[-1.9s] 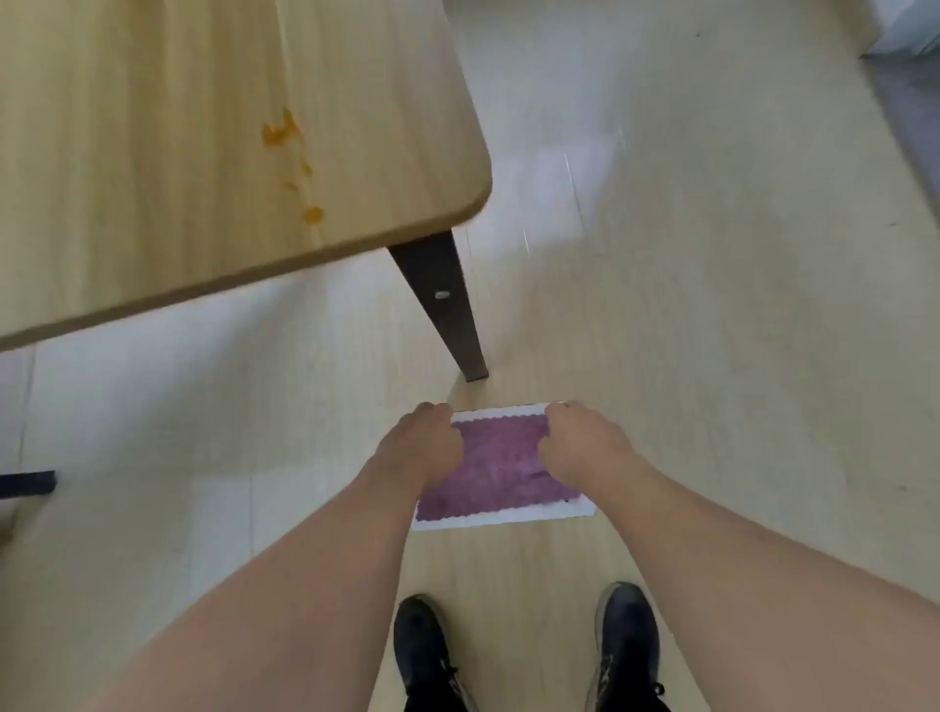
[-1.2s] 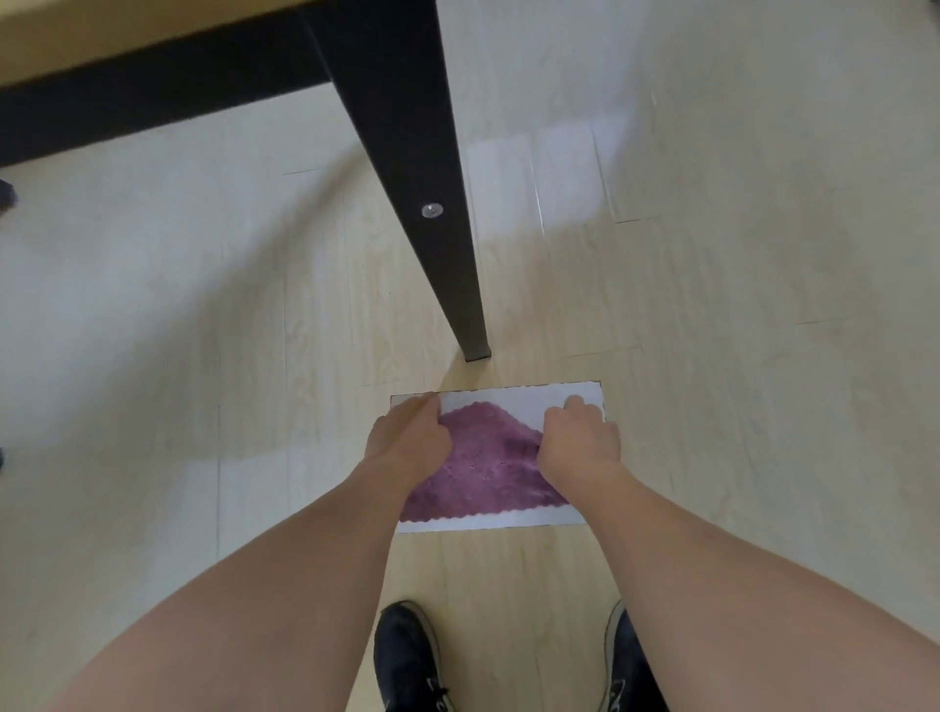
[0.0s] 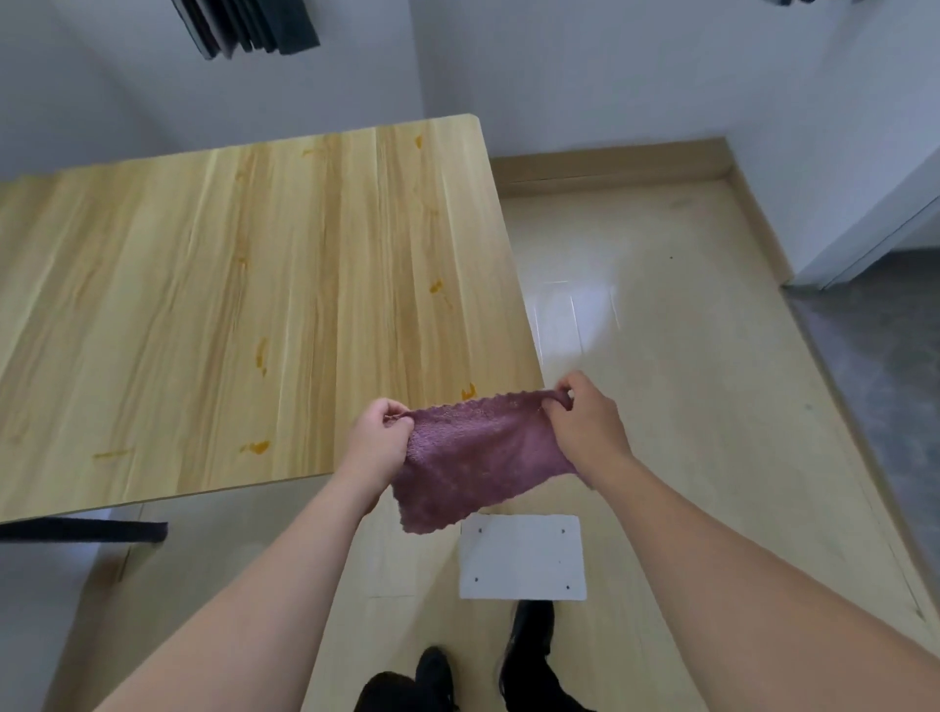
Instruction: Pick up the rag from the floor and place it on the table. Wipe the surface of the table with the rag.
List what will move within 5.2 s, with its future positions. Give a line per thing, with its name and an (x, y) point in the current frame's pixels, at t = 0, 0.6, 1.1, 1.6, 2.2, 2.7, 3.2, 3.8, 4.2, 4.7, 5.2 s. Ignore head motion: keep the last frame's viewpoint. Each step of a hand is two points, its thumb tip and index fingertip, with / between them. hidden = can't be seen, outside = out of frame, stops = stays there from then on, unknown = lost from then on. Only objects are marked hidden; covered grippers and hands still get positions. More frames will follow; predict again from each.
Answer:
purple cleaning rag: (479, 452) (481, 400) (463, 368) (467, 379) (461, 344) (452, 302) (446, 274) (439, 239) (437, 219) (434, 200) (431, 176)
left hand: (405, 421)/(412, 421) (457, 404)/(458, 382) (444, 364)/(434, 336) (451, 374)/(435, 345) (442, 335)/(430, 307) (437, 293)/(421, 268) (431, 264)/(417, 241) (426, 228)/(413, 209) (423, 209)/(411, 189) (422, 192)/(409, 169) (420, 168)/(408, 147)
right hand: (552, 398)/(552, 397) (498, 392)/(505, 381) (473, 362)/(482, 331) (483, 374)/(493, 344) (476, 332)/(484, 305) (465, 290)/(472, 265) (458, 261)/(466, 238) (452, 228)/(460, 205) (447, 209)/(456, 189) (446, 189)/(453, 168) (442, 164)/(450, 145)

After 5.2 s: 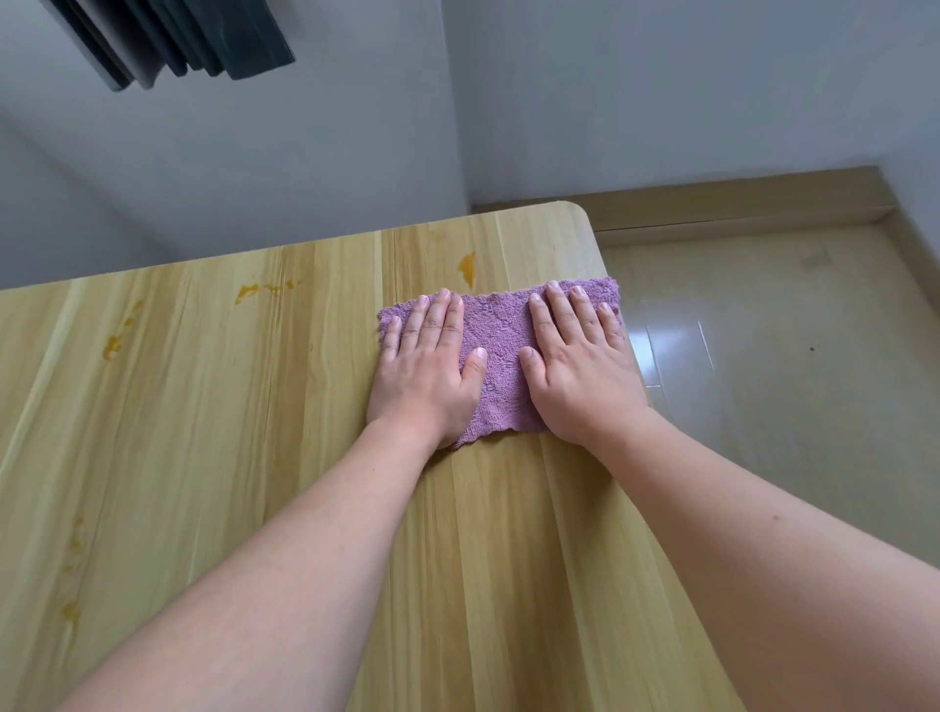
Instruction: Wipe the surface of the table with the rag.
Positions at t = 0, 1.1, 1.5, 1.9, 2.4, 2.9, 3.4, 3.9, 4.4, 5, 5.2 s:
purple cleaning rag: (501, 361) (488, 263) (487, 260) (446, 269) (393, 282) (374, 279) (260, 324) (326, 326) (321, 349) (259, 393) (261, 391)
left hand: (476, 342)/(449, 289) (470, 244)/(452, 200) (482, 248)/(475, 204) (438, 251)/(434, 205) (422, 270)/(415, 225) (407, 267)/(407, 224) (294, 282)/(261, 260) (373, 313)/(393, 269) (367, 321)/(343, 276) (289, 360)/(258, 316) (291, 357)/(258, 313)
right hand: (529, 343)/(541, 289) (511, 241)/(521, 199) (522, 224)/(537, 198) (519, 226)/(531, 201) (520, 234)/(528, 205) (419, 275)/(466, 230) (433, 282)/(459, 234) (435, 281)/(457, 236) (437, 281)/(458, 235) (431, 289)/(453, 247) (404, 377)/(425, 320)

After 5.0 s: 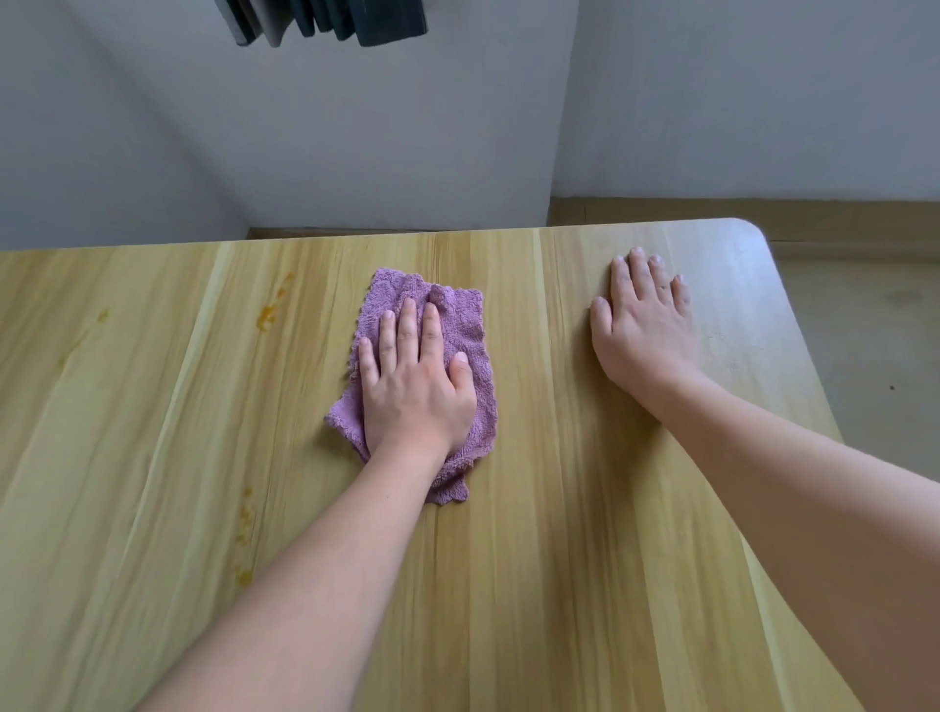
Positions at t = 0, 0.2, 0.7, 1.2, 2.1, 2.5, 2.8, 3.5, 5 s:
purple cleaning rag: (417, 382) (418, 380) (513, 398) (415, 433) (407, 490) (480, 531) (430, 568) (408, 673) outside
left hand: (453, 352)/(419, 303) (455, 350)/(421, 300) (574, 380)/(560, 324) (453, 399)/(415, 357) (432, 457)/(393, 406) (522, 508)/(478, 450) (463, 549)/(433, 478) (437, 656)/(387, 586) outside
right hand: (604, 296)/(624, 254) (587, 387)/(605, 330) (598, 420)/(611, 357) (601, 420)/(614, 358) (610, 545)/(621, 472) (628, 601)/(638, 519) (630, 599)/(637, 515) (631, 598)/(638, 517) outside

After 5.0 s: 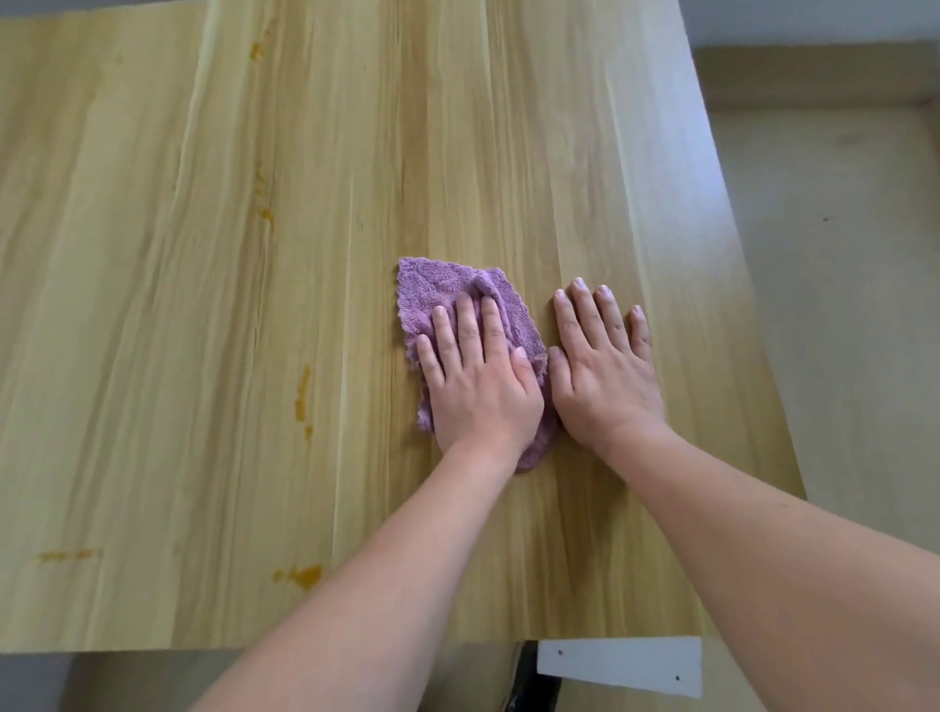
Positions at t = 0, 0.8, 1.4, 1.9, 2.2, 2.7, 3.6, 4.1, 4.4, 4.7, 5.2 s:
purple cleaning rag: (473, 361) (461, 482) (330, 527) (297, 506) (209, 455) (219, 400) (329, 334) (276, 294) (279, 287) (291, 243) (314, 198)
left hand: (514, 353)/(481, 305) (486, 486)/(476, 416) (349, 527)/(351, 454) (336, 508)/(326, 437) (236, 435)/(210, 384) (226, 374)/(204, 328) (370, 306)/(382, 256) (295, 260)/(280, 216) (314, 259)/(310, 211) (320, 212)/(316, 168) (345, 165)/(339, 117)
right hand: (558, 348)/(565, 292) (564, 359)/(572, 309) (459, 414)/(477, 355) (392, 331)/(410, 275) (395, 328)/(415, 275) (394, 327)/(414, 273) (390, 329)/(418, 277) (398, 220)/(416, 202) (390, 166)/(408, 125) stops

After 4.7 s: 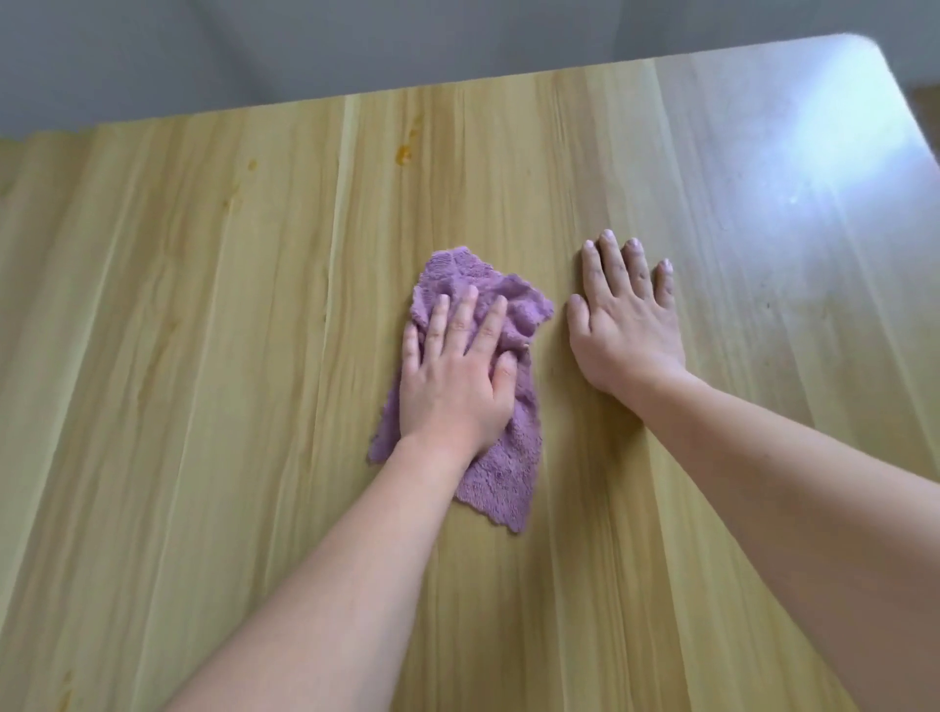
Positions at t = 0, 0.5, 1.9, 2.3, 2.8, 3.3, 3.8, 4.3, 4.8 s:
purple cleaning rag: (464, 385) (484, 326) (469, 227) (444, 210) (408, 155) (467, 169) (439, 195) (371, 173) (354, 173)
left hand: (503, 352)/(491, 296) (523, 291)/(514, 234) (511, 197)/(517, 146) (481, 183)/(460, 141) (427, 120)/(401, 88) (487, 139)/(476, 96) (477, 181)/(482, 134) (386, 143)/(365, 106) (372, 146)/(369, 102)
right hand: (581, 295)/(596, 242) (581, 298)/(598, 246) (555, 192)/(569, 144) (559, 186)/(574, 141) (561, 187)/(576, 141) (560, 189)/(574, 143) (557, 191)/(569, 144) (535, 186)/(559, 146) (410, 180)/(431, 136)

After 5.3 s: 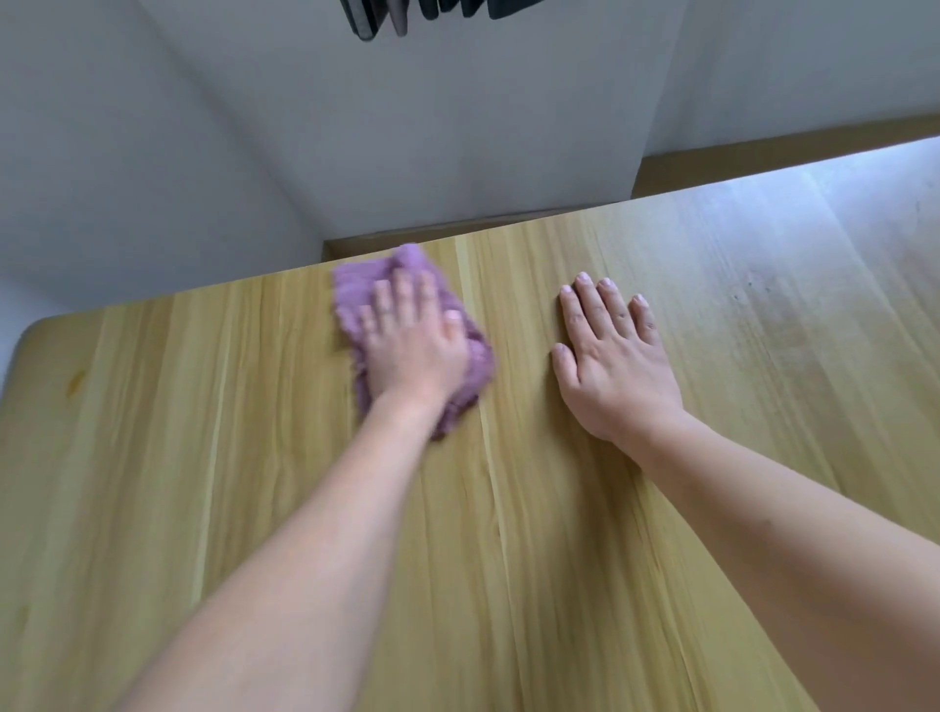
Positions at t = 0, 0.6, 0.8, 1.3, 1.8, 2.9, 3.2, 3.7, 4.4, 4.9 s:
purple cleaning rag: (411, 338) (380, 409) (469, 428) (336, 470) (442, 500) (320, 653) (320, 652) (323, 641) outside outside
left hand: (445, 311)/(412, 270) (411, 375)/(362, 343) (507, 410)/(479, 352) (358, 440)/(310, 399) (479, 480)/(434, 423) (354, 625)/(295, 579) (351, 623)/(289, 578) (355, 621)/(297, 572) outside/(244, 695) outside
right hand: (563, 342)/(575, 284) (562, 342)/(571, 285) (562, 342)/(572, 285) (547, 386)/(559, 327) (569, 531)/(579, 456) (568, 535)/(574, 457) (568, 545)/(575, 468) outside/(607, 692) outside/(599, 695) outside/(599, 699)

